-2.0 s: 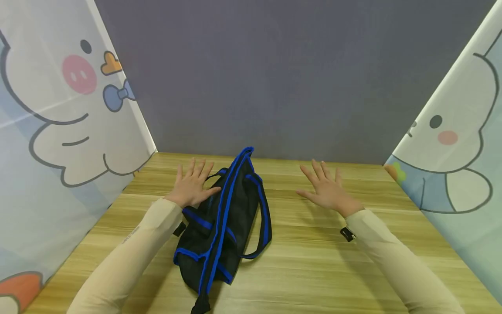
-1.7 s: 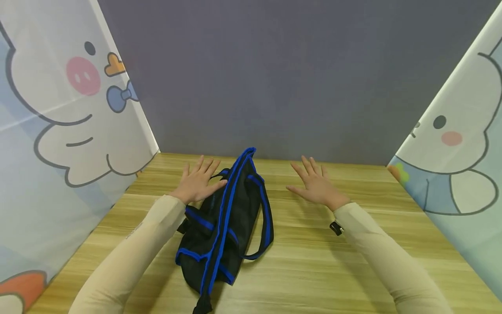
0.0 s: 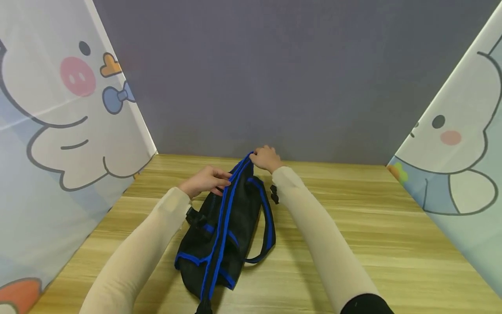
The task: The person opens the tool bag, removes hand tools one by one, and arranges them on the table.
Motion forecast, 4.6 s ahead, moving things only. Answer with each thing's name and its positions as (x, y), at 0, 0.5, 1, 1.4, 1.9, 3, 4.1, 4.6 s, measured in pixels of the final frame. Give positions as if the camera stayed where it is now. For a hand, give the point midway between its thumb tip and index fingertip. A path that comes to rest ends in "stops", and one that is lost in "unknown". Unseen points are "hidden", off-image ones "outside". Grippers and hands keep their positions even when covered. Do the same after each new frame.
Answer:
right hand: (251, 153) (252, 156) (255, 163) (256, 166) (259, 176) (263, 167) (244, 156) (239, 168)

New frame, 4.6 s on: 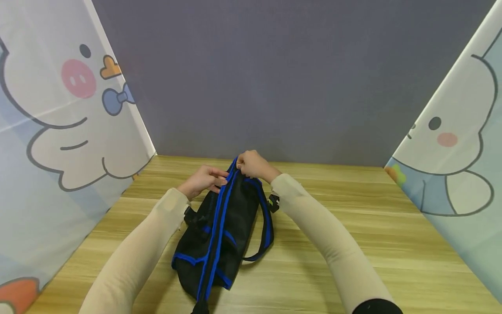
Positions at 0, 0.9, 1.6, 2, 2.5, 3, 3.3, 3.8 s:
right hand: (236, 168) (233, 187) (226, 198) (222, 210) (217, 222) (215, 237) (214, 246) (215, 252)

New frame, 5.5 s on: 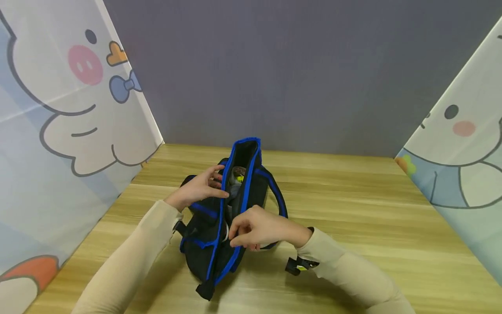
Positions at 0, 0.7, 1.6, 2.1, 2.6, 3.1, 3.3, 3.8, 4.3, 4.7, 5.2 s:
left hand: (222, 180) (216, 207) (184, 202) (176, 202) stops
right hand: (229, 248) (238, 206) (266, 219) (269, 232) (268, 234) (267, 217) (256, 203) (241, 170) (244, 184) (244, 192) (244, 190)

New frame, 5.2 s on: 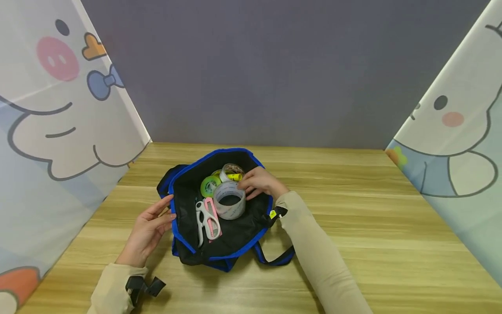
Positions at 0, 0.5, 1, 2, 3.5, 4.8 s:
clear packing tape roll: (230, 200) (236, 189) (253, 170) (287, 154) (298, 167) (298, 167)
right hand: (236, 188) (242, 175) (262, 156) (300, 142) (314, 164) (274, 141)

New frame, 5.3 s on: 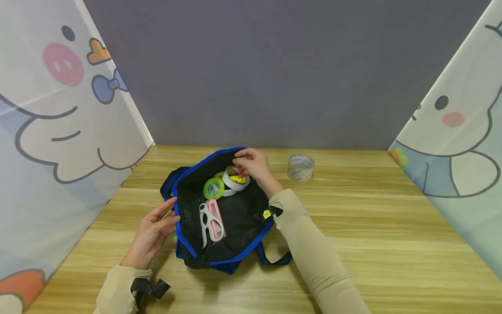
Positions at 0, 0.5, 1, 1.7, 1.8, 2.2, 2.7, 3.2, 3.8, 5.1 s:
white scissors: (207, 215) (207, 215) (207, 215) (208, 215) (208, 215) (210, 213) (226, 197) (249, 187) (288, 165) (328, 167)
right hand: (232, 159) (213, 193) (207, 220) (209, 220) (209, 219) (211, 213) (232, 200) (258, 188) (299, 170) (338, 170)

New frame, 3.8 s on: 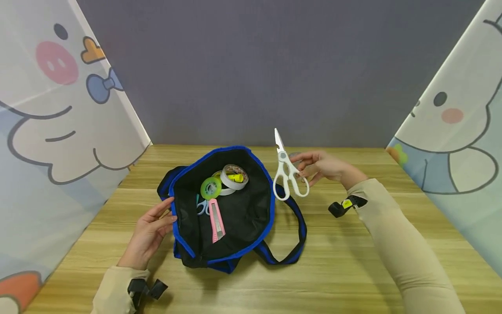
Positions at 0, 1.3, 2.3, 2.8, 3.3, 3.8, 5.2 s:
white scissors: (285, 164) (326, 165) (317, 174) stops
right hand: (296, 169) (336, 168) (330, 177) (330, 169) (310, 151) (255, 159) (214, 228)

